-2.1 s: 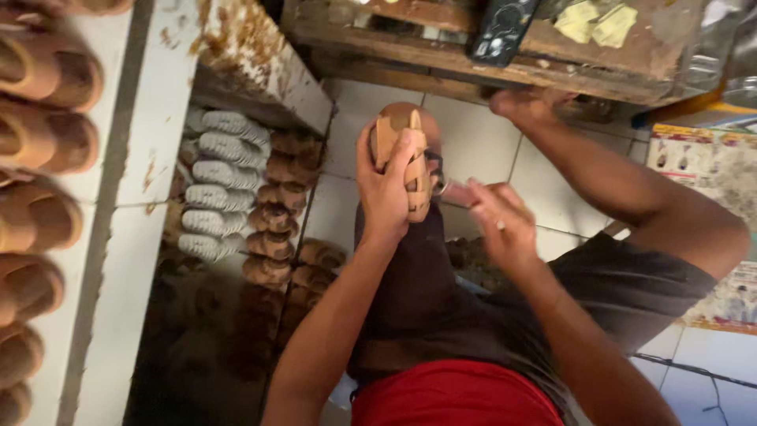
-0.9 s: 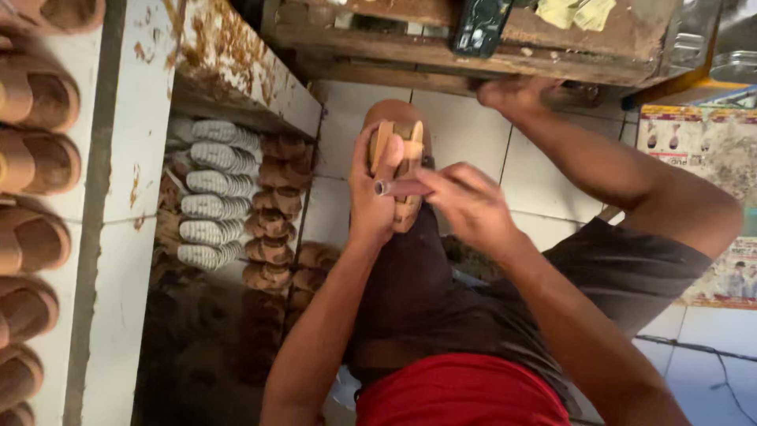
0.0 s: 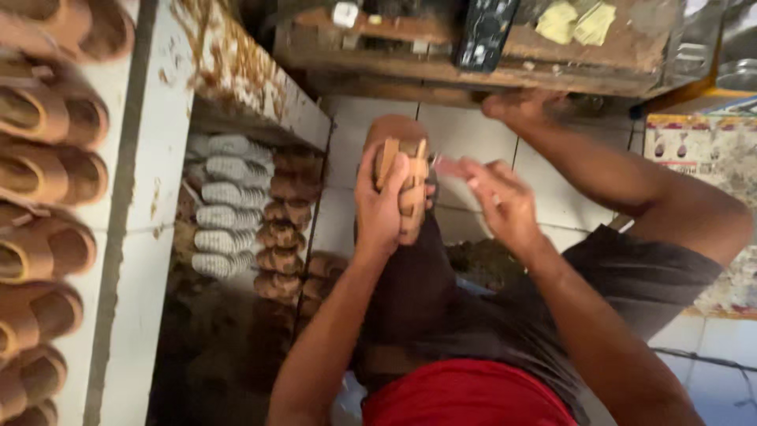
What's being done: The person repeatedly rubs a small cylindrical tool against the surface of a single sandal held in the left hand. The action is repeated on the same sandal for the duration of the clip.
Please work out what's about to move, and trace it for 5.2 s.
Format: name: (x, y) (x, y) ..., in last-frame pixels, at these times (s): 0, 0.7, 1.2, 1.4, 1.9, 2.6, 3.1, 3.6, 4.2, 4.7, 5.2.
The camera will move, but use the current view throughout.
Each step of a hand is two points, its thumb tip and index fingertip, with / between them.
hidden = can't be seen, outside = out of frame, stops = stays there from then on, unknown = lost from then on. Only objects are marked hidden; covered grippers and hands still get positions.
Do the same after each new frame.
pink metal tube tool: (459, 169) (454, 176) (546, 200) (516, 264) (522, 280) (592, 228) (633, 197) (654, 246) (485, 184) (451, 194) (435, 200)
small tan strapped sandal: (405, 189) (402, 191) (455, 208) (448, 209) (462, 211) (275, 317) hidden hidden hidden hidden hidden
small tan strapped sandal: hidden hidden hidden hidden hidden hidden hidden (335, 265) (384, 170) (401, 172) (405, 176)
left hand: (401, 161)/(388, 141) (399, 163)/(388, 141) (363, 164)/(418, 144) (357, 171)/(430, 141) (379, 174)/(447, 167) (254, 302)/(256, 298) (261, 292)/(256, 300) (340, 242)/(335, 249) (366, 146)/(384, 126) (406, 146)/(404, 128) (412, 147)/(407, 127)
right hand: (459, 179)/(454, 157) (461, 193)/(453, 168) (488, 230)/(495, 222) (468, 243)/(495, 207) (482, 228)/(500, 212) (584, 177)/(589, 163) (602, 204)/(612, 189) (622, 245)/(632, 229) (493, 207)/(487, 185) (457, 209)/(447, 184) (451, 212)/(445, 186)

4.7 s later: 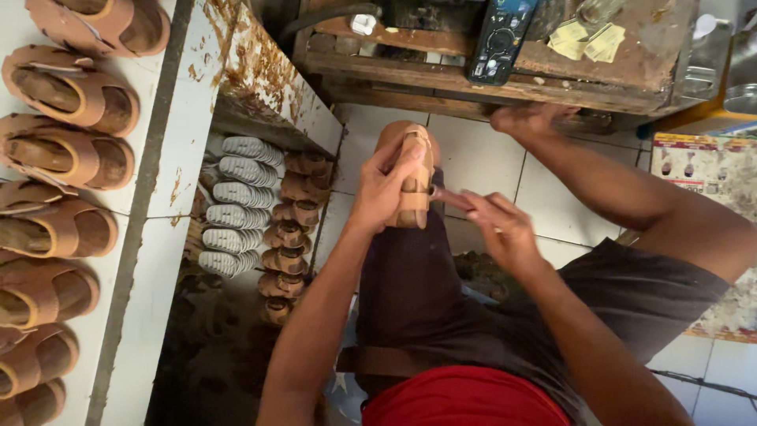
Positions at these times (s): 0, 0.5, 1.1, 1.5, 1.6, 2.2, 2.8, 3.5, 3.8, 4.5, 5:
pink metal tube tool: (459, 201) (443, 206) (447, 221) (444, 193) (459, 189) (435, 192) (431, 175) (448, 185) (470, 191) (459, 192) (473, 183)
small tan strapped sandal: (410, 178) (414, 182) (413, 181) (414, 182) (416, 185) (413, 184) (410, 188) (413, 200) (410, 201) (408, 203) (419, 174)
left hand: (416, 152)/(415, 136) (422, 154)/(418, 134) (416, 153)/(419, 138) (406, 146)/(421, 147) (407, 158)/(422, 165) (397, 150)/(416, 156) (390, 152)/(418, 166) (443, 207)/(439, 165) (436, 210)/(435, 177) (431, 211)/(438, 178) (441, 210)/(439, 153)
right hand: (464, 216)/(456, 190) (458, 218)/(453, 193) (457, 224)/(449, 199) (456, 199)/(452, 175) (457, 198)/(451, 176) (455, 199)/(449, 175) (443, 202)/(440, 180) (463, 202)/(460, 174) (469, 204)/(466, 176) (463, 204)/(459, 177) (473, 196)/(468, 170)

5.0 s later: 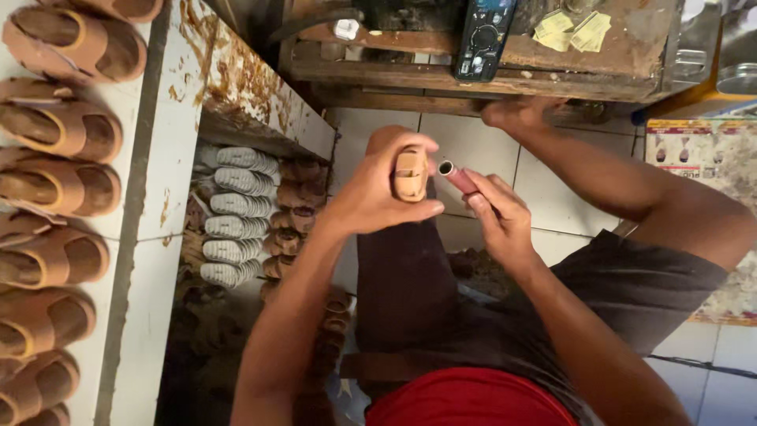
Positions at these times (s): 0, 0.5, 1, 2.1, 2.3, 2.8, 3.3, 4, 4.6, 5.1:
pink metal tube tool: (465, 182) (441, 199) (452, 195) (446, 208) (445, 211) (450, 202) (503, 151) (473, 225) (468, 238) (499, 230)
small tan strapped sandal: (409, 178) (413, 182) (409, 186) (410, 207) (418, 208) (411, 194) (468, 211) (418, 204) (419, 206) (409, 196)
left hand: (433, 212)/(429, 155) (431, 210)/(434, 163) (430, 210)/(428, 163) (425, 216)/(429, 173) (430, 220)/(433, 175) (431, 212)/(433, 162) (453, 176)/(405, 140) (406, 171)/(421, 169) (411, 171)/(427, 167) (392, 166)/(408, 152)
right hand: (466, 195)/(459, 170) (462, 200)/(457, 176) (459, 203)/(453, 179) (455, 217)/(449, 193) (458, 219)/(452, 192) (457, 209)/(456, 186) (472, 187)/(481, 155) (477, 233)/(474, 210) (469, 242)/(466, 219) (504, 234)/(497, 210)

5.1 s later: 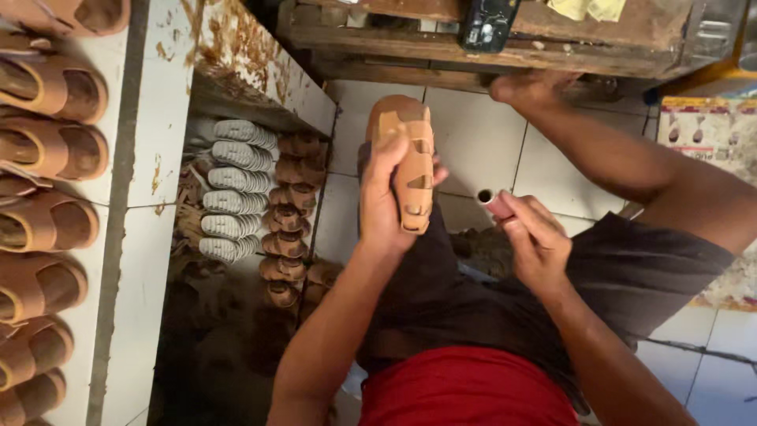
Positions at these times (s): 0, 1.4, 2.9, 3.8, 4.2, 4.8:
pink metal tube tool: (502, 208) (443, 197) (430, 166) (471, 171) (471, 173) (477, 243)
small tan strapped sandal: (410, 170) (407, 167) (407, 177) (403, 180) (420, 208) (407, 190)
left hand: (393, 138)/(411, 125) (393, 135)/(388, 116) (402, 155)/(393, 124) (395, 154)/(388, 124) (430, 176)/(430, 147) (415, 210)/(370, 168)
right hand: (506, 213)/(500, 188) (454, 199)/(446, 177) (459, 182)/(455, 153) (469, 182)/(463, 158) (470, 190)/(459, 199) (454, 211)/(460, 180)

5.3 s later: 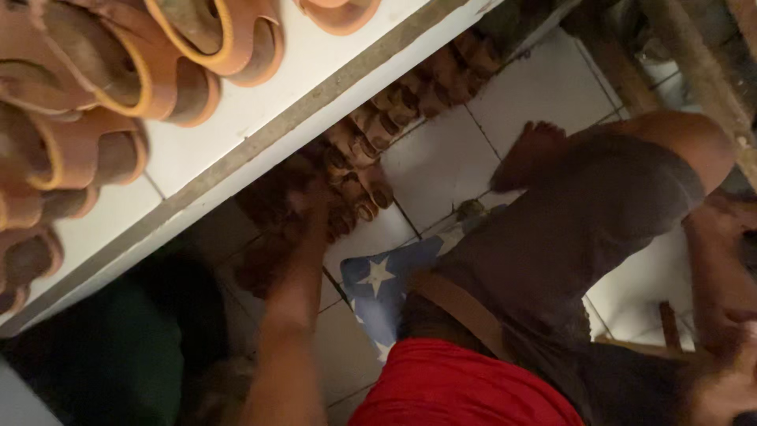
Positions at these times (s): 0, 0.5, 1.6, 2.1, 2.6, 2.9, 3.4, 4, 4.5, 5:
pink metal tube tool: hidden hidden (660, 272) (628, 238) (635, 246) (634, 246) (615, 235) (640, 223) (643, 232) (638, 183)
small tan strapped sandal: hidden hidden (590, 137) (599, 181) (600, 188) (600, 187) (604, 192) (596, 187) (595, 190) (587, 192)
left hand: (295, 152)/(285, 149) (308, 160)/(283, 158) (590, 93)/(626, 103) (640, 169)/(636, 136) (641, 176)/(638, 142) (643, 173)/(636, 141) (643, 176)/(644, 144) (638, 150)/(628, 161) (632, 161)/(631, 145) (621, 159)/(620, 152)
right hand: (741, 321)/(736, 314) (727, 365)/(739, 350) (654, 296)/(641, 272) (615, 249)/(653, 229) (624, 255)/(662, 237) (626, 250)/(656, 231) (603, 256)/(637, 239) (637, 240)/(678, 220) (628, 248)/(662, 226) (624, 231)/(653, 210)

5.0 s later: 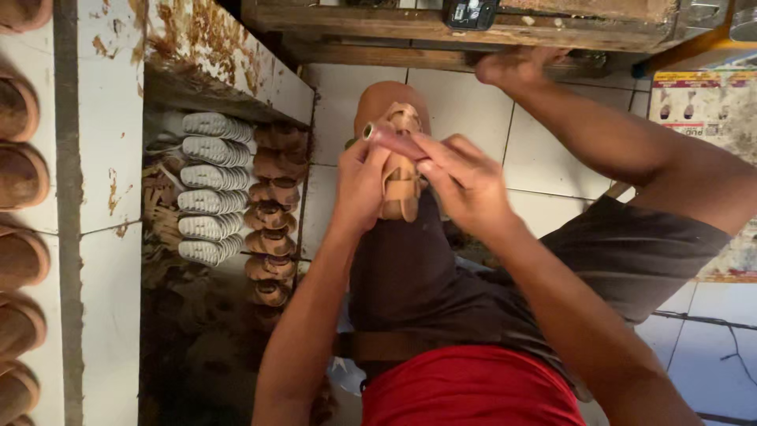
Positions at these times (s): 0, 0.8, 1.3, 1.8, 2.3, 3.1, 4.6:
pink metal tube tool: (401, 144) (488, 135) (409, 164) (442, 160) (451, 168) (440, 160) (430, 170)
small tan strapped sandal: (401, 166) (384, 163) (392, 176) (396, 178) (399, 179) (396, 151) (382, 161)
left hand: (386, 134)/(395, 119) (389, 157)/(377, 115) (417, 188)/(412, 129) (421, 189)/(419, 130) (425, 193)/(422, 135) (426, 191)/(411, 115) (414, 194)/(407, 132)
right hand: (432, 177)/(428, 150) (494, 160)/(488, 131) (440, 180)/(434, 152) (452, 174)/(443, 148) (462, 176)/(457, 147) (455, 171)/(451, 141) (455, 180)/(450, 156)

